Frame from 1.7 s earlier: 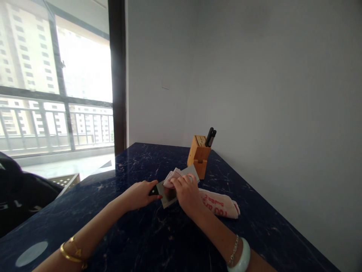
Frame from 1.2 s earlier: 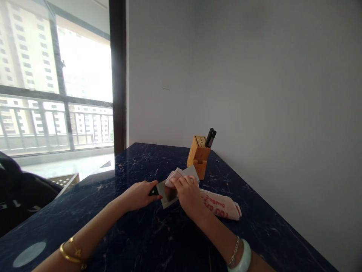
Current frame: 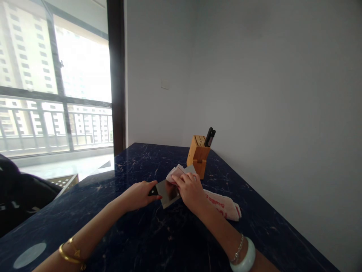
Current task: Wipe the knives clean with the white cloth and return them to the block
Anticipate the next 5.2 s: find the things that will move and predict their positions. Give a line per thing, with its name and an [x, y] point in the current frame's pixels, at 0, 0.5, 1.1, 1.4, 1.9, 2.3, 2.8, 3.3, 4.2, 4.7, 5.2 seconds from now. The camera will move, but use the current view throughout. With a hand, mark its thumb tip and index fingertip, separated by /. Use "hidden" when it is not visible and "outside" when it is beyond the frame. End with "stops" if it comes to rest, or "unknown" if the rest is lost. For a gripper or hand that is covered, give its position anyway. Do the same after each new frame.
white cloth with red lettering: [212, 200] [210, 200] [209, 202] [216, 202] [217, 204] [220, 204] [218, 203] [218, 204] [213, 204] stops
right hand: [179, 185]/[171, 177] [178, 186]/[169, 178] [175, 191]/[168, 187] [183, 185]/[176, 179] [184, 191]/[176, 187] [186, 190]/[180, 187] [185, 190]/[178, 186] [184, 194]/[178, 191] [180, 187]/[175, 184] stops

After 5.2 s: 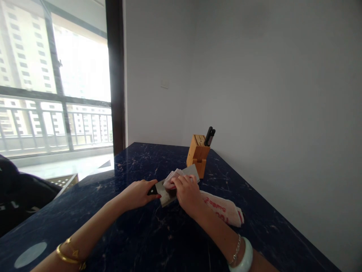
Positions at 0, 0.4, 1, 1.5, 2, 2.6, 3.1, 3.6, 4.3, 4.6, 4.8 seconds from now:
steel cleaver with black handle: [170, 191] [170, 189] [170, 188] [171, 188] [171, 188] [171, 182] [170, 186] stops
white cloth with red lettering: [211, 203] [210, 203] [209, 204] [213, 206] [214, 206] [209, 205] [224, 205] [216, 206] [231, 206] [232, 207] [226, 204]
right hand: [179, 185]/[173, 182] [177, 188]/[171, 184] [174, 189]/[168, 186] [192, 171]/[190, 167] [194, 176]/[190, 175] [171, 198]/[167, 198] [189, 188]/[186, 189] [180, 196]/[176, 194] [197, 181]/[195, 179] [197, 179]/[197, 177] [198, 176]/[196, 171]

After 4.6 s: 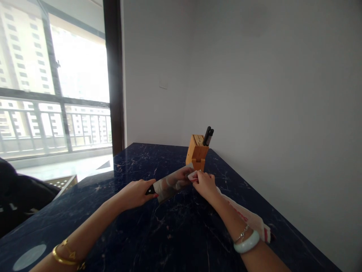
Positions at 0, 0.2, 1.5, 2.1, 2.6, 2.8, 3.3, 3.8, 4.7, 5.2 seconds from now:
white cloth with red lettering: [231, 206] [225, 203] [213, 203] [212, 204] [214, 204] [207, 204] [211, 205] [215, 206] [220, 205] [202, 207]
right hand: [197, 179]/[196, 177] [197, 175]/[195, 171] [177, 190]/[173, 187] [176, 189]/[172, 187] [179, 182]/[176, 178] [170, 188]/[165, 186] [174, 195]/[171, 193] [177, 193]/[174, 189] [187, 188]/[183, 186] [161, 189]/[158, 187]

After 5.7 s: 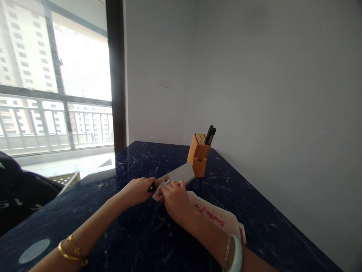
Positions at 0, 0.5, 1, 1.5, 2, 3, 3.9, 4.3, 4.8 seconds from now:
steel cleaver with black handle: [171, 178] [168, 187] [173, 180] [175, 179] [173, 180] [171, 181] [158, 163] [146, 148] [150, 143]
white cloth with red lettering: [206, 209] [212, 208] [204, 208] [207, 211] [210, 212] [217, 211] [224, 203] stops
left hand: [151, 190]/[154, 186] [152, 190]/[157, 185] [153, 190]/[154, 189] [152, 192]/[158, 187] [151, 191]/[157, 185] [155, 191]/[154, 189] [142, 176]/[141, 171] [143, 166]/[137, 174] [154, 171]/[149, 167]
right hand: [165, 192]/[161, 193] [173, 182]/[169, 179] [162, 186]/[162, 189] [164, 190]/[163, 191] [168, 194]/[165, 196] [174, 194]/[172, 196] [198, 169]/[197, 169] [195, 171]/[193, 171] [195, 170]/[192, 168]

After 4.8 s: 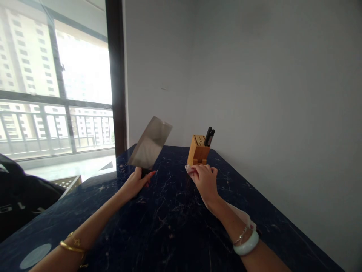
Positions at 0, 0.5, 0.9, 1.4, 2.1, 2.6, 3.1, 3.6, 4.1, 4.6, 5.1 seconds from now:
steel cleaver with black handle: [150, 146] [166, 169] [169, 185] stops
white cloth with red lettering: [224, 203] [215, 208] [215, 208] [216, 203] [215, 201] [222, 202] [221, 203] [219, 204] [218, 202] [216, 201] [214, 201]
left hand: [154, 173]/[149, 170] [158, 188]/[157, 183] [157, 200]/[156, 198] [164, 202]/[160, 198] stops
right hand: [194, 171]/[192, 170] [198, 173]/[195, 171] [198, 173]/[196, 172] [180, 183]/[176, 182] [182, 180]/[177, 175] [191, 179]/[184, 175] [188, 185]/[181, 181] [185, 190]/[178, 186] [183, 193]/[178, 192] [183, 184]/[177, 180] [184, 183]/[177, 174]

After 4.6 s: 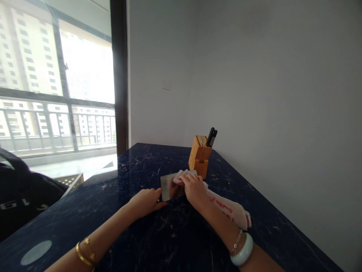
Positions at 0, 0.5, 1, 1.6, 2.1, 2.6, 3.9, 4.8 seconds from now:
white cloth with red lettering: [218, 201] [216, 201] [220, 202] [224, 205] [233, 207] [210, 207] [222, 202] [204, 205]
right hand: [185, 184]/[179, 180] [186, 183]/[179, 174] [190, 183]/[182, 172] [189, 187]/[183, 187] [201, 183]/[195, 181] [173, 194]/[168, 193] [191, 179]/[185, 169] [169, 192]/[164, 186]

